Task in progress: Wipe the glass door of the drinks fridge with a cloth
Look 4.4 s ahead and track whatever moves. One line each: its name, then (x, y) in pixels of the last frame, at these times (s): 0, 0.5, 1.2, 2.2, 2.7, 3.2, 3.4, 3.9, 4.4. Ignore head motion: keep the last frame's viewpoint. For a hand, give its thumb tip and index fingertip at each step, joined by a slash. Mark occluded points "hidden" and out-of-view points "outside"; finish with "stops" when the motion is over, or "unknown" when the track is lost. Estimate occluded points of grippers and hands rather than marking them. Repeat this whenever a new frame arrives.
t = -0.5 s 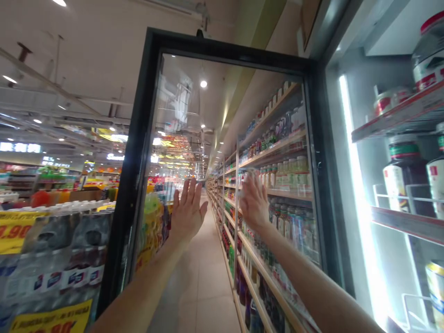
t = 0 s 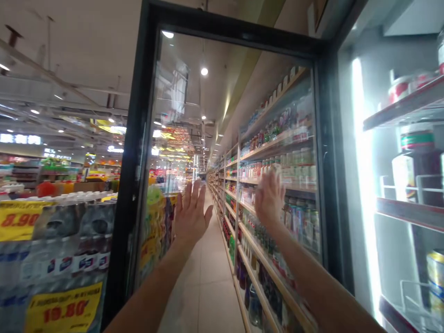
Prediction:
small pale cloth: (273, 179) (287, 193) (242, 208) (309, 227) (314, 212) (305, 188) (262, 196) (260, 178) (278, 169)
left hand: (211, 205)/(205, 185) (210, 204)/(204, 184) (211, 223)/(207, 203) (211, 222)/(207, 203) unknown
right hand: (259, 191)/(263, 174) (275, 200)/(281, 184) (236, 228)/(231, 210) (292, 234)/(301, 218) (298, 212)/(310, 198) (289, 195)/(298, 179) (259, 210)/(254, 193) (252, 190)/(246, 174) (264, 174)/(262, 158)

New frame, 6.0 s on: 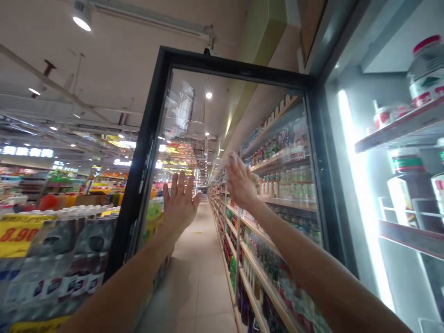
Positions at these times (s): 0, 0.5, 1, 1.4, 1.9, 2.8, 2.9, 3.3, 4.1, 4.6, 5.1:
small pale cloth: (237, 167) (255, 173) (286, 180) (301, 180) (296, 174) (267, 185) (293, 183) (271, 200) (247, 204) (235, 204) (249, 215)
left hand: (199, 193)/(193, 177) (199, 193)/(193, 177) (200, 193)/(194, 175) (199, 193)/(194, 176) (199, 194)/(194, 176) (199, 195)/(194, 178) (199, 196)/(194, 178) (198, 196)/(193, 178) (201, 214)/(197, 194) stops
right hand: (231, 179)/(227, 164) (246, 183)/(242, 168) (271, 185)/(274, 170) (284, 177)/(292, 167) (282, 175)/(288, 162) (258, 198)/(257, 181) (280, 189)/(286, 174) (262, 213)/(262, 195) (241, 221)/(238, 202) (229, 217)/(223, 199) (247, 226)/(243, 208)

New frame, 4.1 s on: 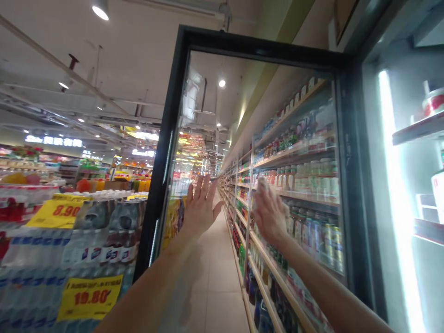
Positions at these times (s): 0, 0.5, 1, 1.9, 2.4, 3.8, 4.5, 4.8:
small pale cloth: (266, 193) (254, 192) (268, 204) (281, 173) (305, 173) (243, 153) (231, 156) (262, 177)
left hand: (221, 200)/(217, 181) (221, 201)/(217, 182) (219, 200)/(217, 181) (218, 202)/(216, 183) (217, 203)/(216, 184) (243, 157)/(244, 142) (233, 156)/(238, 146) (273, 189)/(274, 167)
right hand: (259, 209)/(257, 191) (247, 205)/(242, 187) (265, 214)/(263, 197) (265, 183)/(269, 165) (288, 175)/(299, 158) (292, 185)/(298, 170) stops

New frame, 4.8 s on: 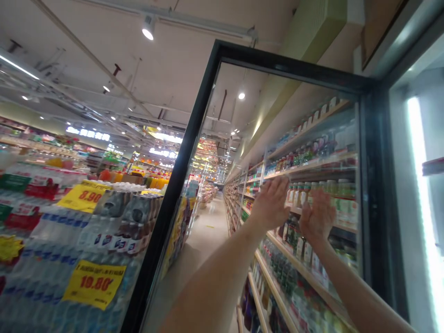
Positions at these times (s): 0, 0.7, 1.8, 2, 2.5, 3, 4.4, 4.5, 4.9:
small pale cloth: (275, 190) (266, 185) (227, 189) (219, 181) (214, 174) (212, 196) (225, 169) (212, 163) (229, 167)
left hand: (287, 203)/(289, 181) (264, 195)/(274, 184) (231, 201)/(238, 184) (226, 195)/(227, 178) (223, 186)/(222, 169) (218, 211)/(219, 193) (233, 181)/(235, 164) (222, 174)/(219, 157) (237, 179)/(241, 164)
right hand: (305, 203)/(311, 190) (299, 202)/(306, 189) (297, 203)/(301, 188) stops

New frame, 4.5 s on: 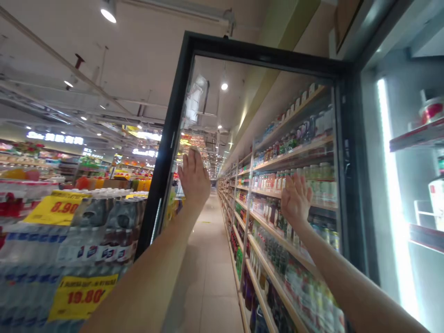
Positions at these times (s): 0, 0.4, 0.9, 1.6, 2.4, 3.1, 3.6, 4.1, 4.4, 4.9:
small pale cloth: (194, 158) (212, 161) (226, 168) (194, 160) (212, 203) (187, 198) (179, 197) (194, 184) (249, 213) (247, 208)
left hand: (205, 169)/(200, 152) (222, 173)/(224, 157) (232, 178)/(239, 162) (205, 168)/(200, 153) (220, 215)/(228, 199) (197, 213)/(194, 195) (190, 212)/(186, 193) (207, 196)/(206, 177) (245, 229)/(256, 214) (246, 222)/(256, 206)

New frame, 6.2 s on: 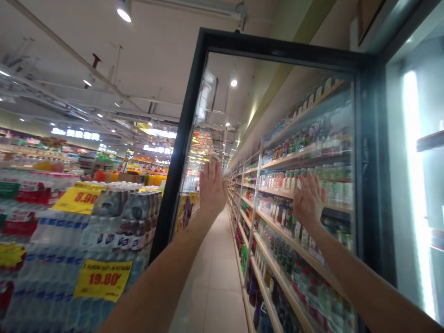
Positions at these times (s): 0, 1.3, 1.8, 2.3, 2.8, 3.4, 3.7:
small pale cloth: (213, 169) (285, 171) (348, 192) (340, 196) (314, 200) (347, 217) (263, 213)
left hand: (225, 181)/(222, 163) (229, 191)/(231, 174) (230, 192)/(230, 173) (234, 199)/(231, 179) (231, 208)/(230, 189) (231, 212)/(230, 194) (230, 212)/(230, 193)
right hand: (295, 190)/(297, 176) (278, 174)/(284, 157) (330, 188)/(342, 174) (317, 199)/(326, 184) (300, 211)/(303, 193) (328, 220)/(339, 205) (256, 232)/(253, 212)

